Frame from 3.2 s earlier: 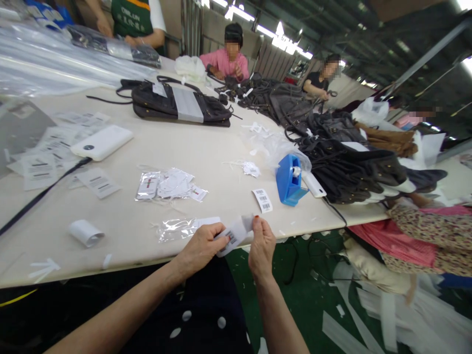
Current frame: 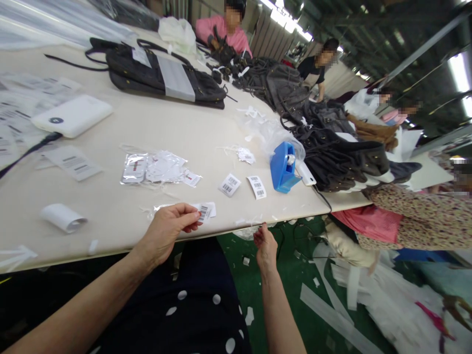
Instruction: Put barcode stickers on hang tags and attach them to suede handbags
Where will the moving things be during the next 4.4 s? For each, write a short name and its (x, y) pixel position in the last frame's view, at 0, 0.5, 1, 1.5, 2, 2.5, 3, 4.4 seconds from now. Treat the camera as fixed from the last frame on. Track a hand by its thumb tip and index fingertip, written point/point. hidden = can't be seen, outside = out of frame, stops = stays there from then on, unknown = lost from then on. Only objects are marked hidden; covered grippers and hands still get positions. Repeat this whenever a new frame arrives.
white barcode sticker: (204, 211) (212, 221) (208, 205) (213, 215) (201, 212) (199, 212) (201, 212) hidden
white hang tag with clear film: (210, 208) (210, 208) (210, 208) (210, 208) (196, 211) stops
left hand: (203, 214)/(199, 218) (206, 227)/(209, 224) (202, 225)/(206, 214) (200, 234)/(204, 219) (187, 222)/(194, 221) (185, 223)/(194, 222) (193, 226)/(198, 216) unknown
right hand: (266, 225)/(260, 231) (225, 229)/(222, 223) (223, 226)/(222, 222) (220, 218)/(221, 221) (206, 209)/(211, 215) (206, 208)/(210, 215) (207, 209)/(209, 214) (201, 223)/(203, 208)

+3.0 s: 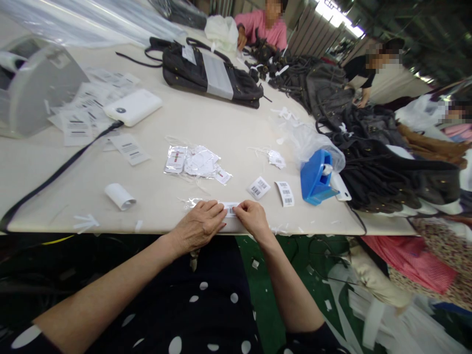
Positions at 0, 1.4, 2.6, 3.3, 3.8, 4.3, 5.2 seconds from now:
white barcode sticker: (231, 210) hidden (207, 210) (207, 212) (209, 210) hidden hidden
white hang tag with clear film: (229, 209) (231, 211) (204, 211) (204, 213) (205, 211) (221, 208) (280, 171)
right hand: (236, 208)/(237, 214) (231, 222)/(234, 207) (226, 217)/(227, 203) (207, 215)/(212, 205) (209, 214)/(212, 207) (214, 207)/(221, 205) (273, 175)/(274, 170)

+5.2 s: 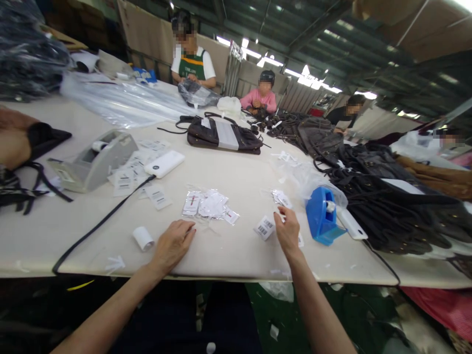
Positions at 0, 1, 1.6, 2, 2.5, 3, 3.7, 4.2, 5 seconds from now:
white hang tag with clear film: (281, 211) (282, 200) stops
white hang tag with clear film: (192, 203) (187, 204) (186, 185) (211, 209) (237, 252) (233, 255) (237, 251) (232, 258) (234, 257)
left hand: (193, 229)/(196, 225) (183, 199)/(181, 201) (186, 190)/(180, 187) (202, 217)/(201, 212) (212, 235)/(215, 228) (232, 262)/(232, 267) (233, 254)/(234, 250) (226, 256)/(221, 262) (206, 249)/(199, 257)
right hand: (277, 214)/(277, 209) (246, 245)/(242, 238) (245, 245)/(241, 239) (233, 245)/(231, 237) (236, 251)/(231, 245) (244, 243)/(242, 243) (238, 250)/(235, 249) (246, 249)/(243, 252) (245, 253)/(245, 257)

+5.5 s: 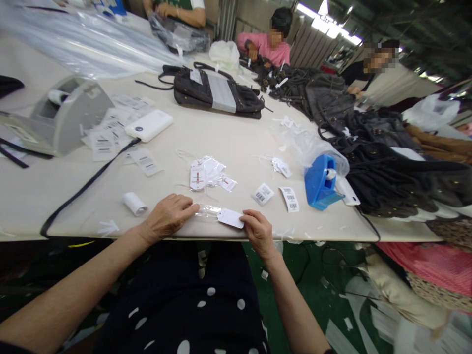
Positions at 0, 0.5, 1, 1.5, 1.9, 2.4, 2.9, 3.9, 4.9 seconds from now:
curled strip of barcode stickers: (263, 194) (264, 194) (244, 204) (233, 218) (235, 227) (229, 222) (241, 217) (251, 193) (251, 193)
white barcode sticker: hidden hidden hidden hidden hidden hidden (261, 209) (255, 244) (240, 247)
left hand: (188, 208)/(197, 209) (180, 210)/(198, 205) (201, 204)/(206, 191) (230, 231)/(233, 231) (231, 229)/(229, 235) (232, 227)/(223, 236) (235, 224)/(236, 229) (264, 230)/(258, 235) (174, 227)/(168, 230)
right hand: (248, 221)/(240, 219) (268, 206)/(271, 202) (254, 210)/(255, 201) (237, 228)/(235, 211) (234, 232)/(230, 220) (238, 227)/(229, 226) (268, 213)/(261, 209) (260, 247)/(276, 221) (247, 252)/(257, 220)

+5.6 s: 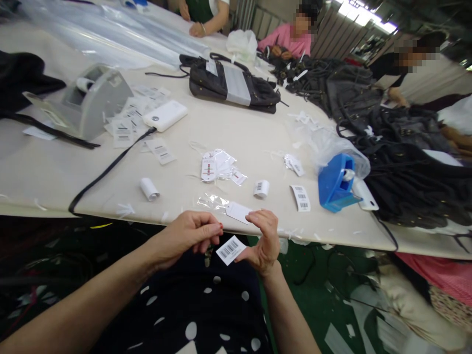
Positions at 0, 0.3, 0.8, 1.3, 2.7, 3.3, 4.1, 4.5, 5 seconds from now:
white barcode sticker: (231, 250) (231, 247) (236, 255) (232, 226) (238, 210) stops
left hand: (224, 225)/(220, 238) (232, 234)/(226, 251) (238, 240)/(236, 245) (231, 215)/(226, 222) (226, 218)/(231, 219) (225, 219)/(234, 217) (225, 218)/(233, 216) (225, 218)/(234, 219) (213, 209)/(216, 193)
right hand: (232, 255)/(251, 220) (234, 248)/(251, 222) (242, 253)/(243, 217) (250, 230)/(245, 219) (245, 210)/(247, 215) (244, 210)/(246, 215) (236, 222)/(238, 206) (248, 226)/(248, 213) (244, 221)/(250, 209)

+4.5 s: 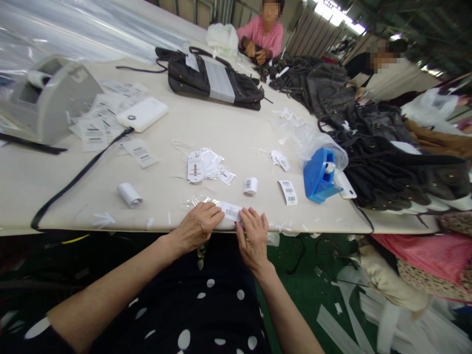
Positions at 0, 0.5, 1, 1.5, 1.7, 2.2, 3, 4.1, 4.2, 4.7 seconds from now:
white hang tag with clear film: (229, 211) (228, 211) (224, 211) (225, 213) (226, 217) (229, 215) (226, 220) (280, 156) (279, 156) (274, 155)
left hand: (216, 218)/(225, 219) (203, 211)/(205, 194) (206, 214)/(211, 199) (216, 216)/(217, 200) (218, 214)/(217, 204) (223, 216)/(220, 205) (226, 225)/(225, 213) (209, 201)/(212, 191) (208, 202)/(213, 194) (197, 170)/(188, 162)
right hand: (240, 225)/(239, 211) (235, 220)/(241, 207) (227, 220)/(232, 208) (226, 219)/(232, 201) (225, 222)/(233, 201) (244, 216)/(241, 213) (242, 218)/(238, 217) (285, 162)/(287, 162) unknown

